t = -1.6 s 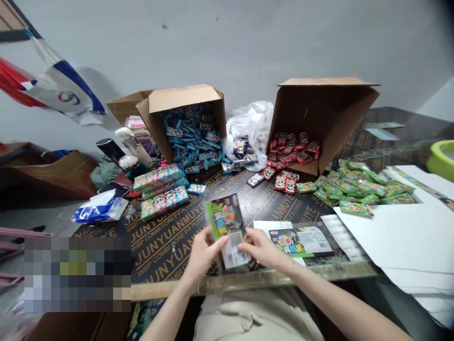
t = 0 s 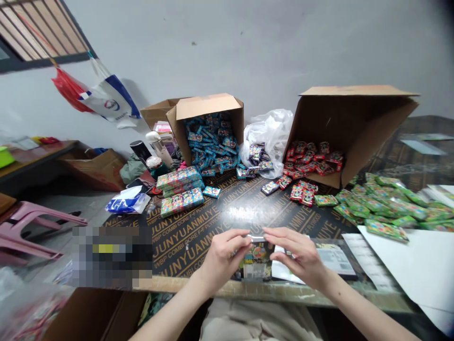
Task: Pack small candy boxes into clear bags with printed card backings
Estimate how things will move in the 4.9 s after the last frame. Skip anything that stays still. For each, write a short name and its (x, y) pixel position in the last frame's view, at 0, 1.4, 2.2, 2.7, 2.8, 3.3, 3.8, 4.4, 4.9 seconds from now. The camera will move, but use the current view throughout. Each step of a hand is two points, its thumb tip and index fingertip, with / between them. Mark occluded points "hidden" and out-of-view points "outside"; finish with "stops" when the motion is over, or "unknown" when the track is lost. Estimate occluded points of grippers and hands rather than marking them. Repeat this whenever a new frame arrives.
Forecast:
clear bag with printed card backing: (256, 258) (215, 242) (223, 238) (229, 252) (229, 252) (229, 252) (229, 252) (229, 245) (225, 238)
blue candy box: hidden hidden (236, 191) (241, 214) (230, 219) (258, 258) (256, 251) (262, 243) hidden
bunch of blue candy boxes: hidden (210, 162) (229, 184) (227, 188) stops
left hand: (252, 249)/(258, 247) (240, 235)/(245, 231) (238, 255)/(244, 224) (236, 229)/(237, 225) (229, 221)/(237, 222) (263, 256)/(261, 247) (255, 248)/(248, 241) (238, 259)/(237, 222) (234, 254)/(232, 219)
right hand: (274, 259)/(266, 239) (206, 160)/(198, 158) (235, 191)/(234, 187) (235, 213)/(235, 201) (238, 230)/(238, 213) (261, 285)/(259, 234) (267, 266)/(260, 232) (269, 257)/(260, 225) (261, 206)/(264, 188)

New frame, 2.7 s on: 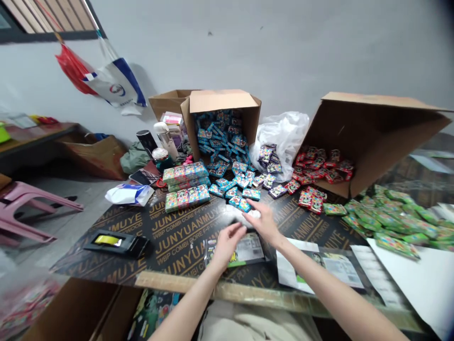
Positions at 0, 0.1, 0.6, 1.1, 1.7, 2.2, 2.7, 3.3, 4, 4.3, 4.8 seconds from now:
clear bag with printed card backing: (236, 250) (236, 250) (236, 250) (236, 250) (239, 247) (234, 238) (234, 245) (232, 247) (237, 240) (240, 242) (242, 240)
blue candy box: (252, 216) (242, 221) (274, 265) (270, 257) (275, 249) hidden hidden hidden hidden hidden hidden
purple candy box: (277, 191) (277, 191) (277, 191) (277, 191) (277, 191) (277, 190) (261, 220) (266, 237) (257, 234) (265, 243) (264, 239)
left hand: (249, 232)/(248, 227) (242, 223)/(249, 224) (279, 264)/(275, 253) (268, 253)/(259, 245) (247, 262)/(249, 224) (243, 256)/(243, 220) (253, 237)/(248, 220) (254, 260)/(250, 227) (246, 253)/(243, 218) (248, 258)/(249, 221) (249, 254)/(245, 215)
right hand: (246, 214)/(246, 201) (250, 232)/(250, 215) (277, 294)/(277, 241) (281, 274)/(276, 238) (281, 264)/(274, 230) (273, 209)/(277, 191) (270, 209)/(259, 212) (273, 250)/(270, 221) (269, 250)/(274, 218) (276, 264)/(274, 220) (272, 262)/(279, 221)

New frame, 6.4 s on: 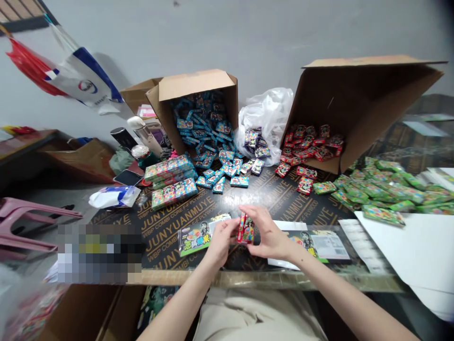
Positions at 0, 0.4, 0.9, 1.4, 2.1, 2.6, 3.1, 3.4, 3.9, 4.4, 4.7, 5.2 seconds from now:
clear bag with printed card backing: (206, 235) (207, 235) (216, 234) (220, 231) (220, 232) (215, 237) (215, 237) (215, 237) (220, 231) (242, 229) (247, 247) (248, 253)
green candy box: (324, 188) (324, 188) (324, 188) (342, 191) (328, 190) (259, 234) (236, 231) (239, 239) (250, 227) (244, 201) (247, 215) (248, 218)
left hand: (246, 224)/(249, 229) (236, 234)/(233, 218) (227, 246)/(226, 208) (235, 235)/(230, 207) (234, 232)/(233, 218) (260, 232)/(259, 239) (237, 223)/(233, 217) (244, 227)/(237, 215) (226, 247)/(224, 210) (239, 222)/(235, 209) (234, 217)/(242, 221) (243, 221)/(242, 220)
right hand: (250, 244)/(242, 208) (252, 241)/(246, 210) (248, 246)/(243, 210) (304, 192)/(314, 173) (325, 191)/(322, 183) (265, 222)/(256, 208) (247, 259)/(246, 227) (246, 260)/(240, 219) (254, 242)/(247, 210) (261, 195)/(259, 190) (258, 206)/(264, 195) (258, 217)/(257, 213)

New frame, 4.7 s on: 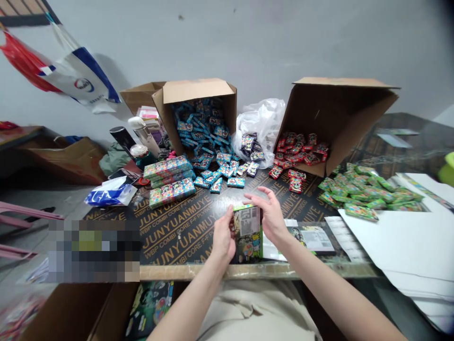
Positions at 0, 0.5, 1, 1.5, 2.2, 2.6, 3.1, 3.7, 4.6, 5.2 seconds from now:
clear bag with printed card backing: (247, 232) (248, 235) (253, 237) (252, 233) (249, 235) (250, 236) (238, 249) (215, 235) (236, 232) (236, 239)
green candy box: (245, 207) (248, 210) (256, 216) (258, 209) hidden hidden hidden hidden hidden hidden
left hand: (233, 210)/(240, 214) (242, 212)/(241, 211) (245, 218)/(244, 223) (237, 215)/(252, 213) (244, 217)/(245, 219) (240, 216)/(243, 219) (250, 218)/(239, 222) (205, 227)/(204, 210) (234, 215)/(234, 204) (234, 218)/(238, 214)
right hand: (255, 199)/(260, 190) (256, 209)/(254, 206) (267, 204)/(258, 209) (287, 219)/(288, 221) (283, 195)/(286, 196) (247, 208)/(245, 194) unknown

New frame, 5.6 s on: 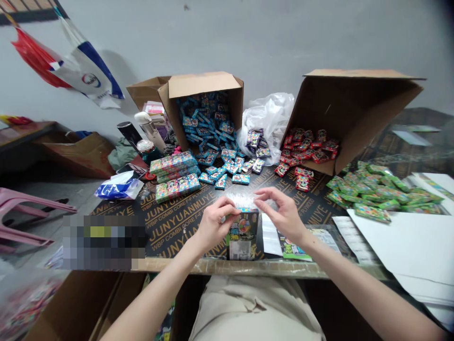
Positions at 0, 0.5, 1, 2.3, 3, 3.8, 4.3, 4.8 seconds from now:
clear bag with printed card backing: (243, 234) (243, 234) (239, 229) (177, 183) stops
white sticker sheet: (277, 235) (277, 235) (277, 235) (257, 216) (254, 216) (259, 235) (256, 250) (251, 240)
left hand: (238, 215)/(242, 217) (240, 216)/(235, 219) (235, 219)/(234, 212) (251, 218)/(247, 209) (263, 241)/(253, 232) (254, 231)/(254, 235) (259, 235)/(256, 238) (241, 218)/(237, 220)
right hand: (258, 203)/(256, 196) (236, 208)/(244, 210) (253, 192)/(254, 188) (277, 214)/(286, 192) (271, 226)/(257, 206) (269, 228)/(267, 221) (269, 232)/(272, 233) (283, 225)/(286, 214)

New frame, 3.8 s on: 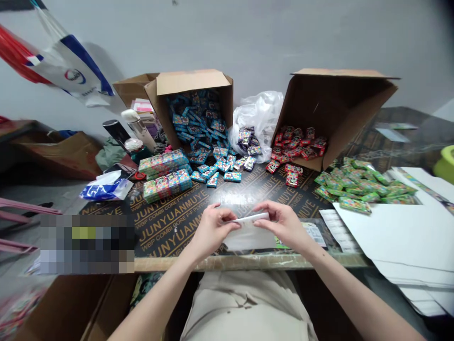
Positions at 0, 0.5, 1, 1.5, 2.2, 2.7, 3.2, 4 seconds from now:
green candy box: (355, 205) (355, 205) (355, 205) (355, 205) (349, 199) (324, 202) (302, 197) (302, 197)
white sticker sheet: (248, 230) (244, 245) (241, 235) (261, 224) (268, 219) stops
printed card backing: (299, 235) (299, 235) (295, 235) (293, 218) (291, 228) (291, 228) (291, 228) hidden
left hand: (241, 225)/(241, 229) (246, 230)/(243, 232) (229, 214)/(226, 216) (250, 206)/(246, 208) (257, 202)/(252, 196) (230, 200)/(227, 204) (229, 199)/(225, 192) (430, 256)/(433, 235)
right hand: (255, 223)/(254, 216) (256, 226)/(259, 227) (271, 220)/(274, 209) (294, 205)/(296, 202) (343, 203)/(354, 193) (322, 206)/(328, 199) (338, 186)/(343, 179) (452, 210)/outside

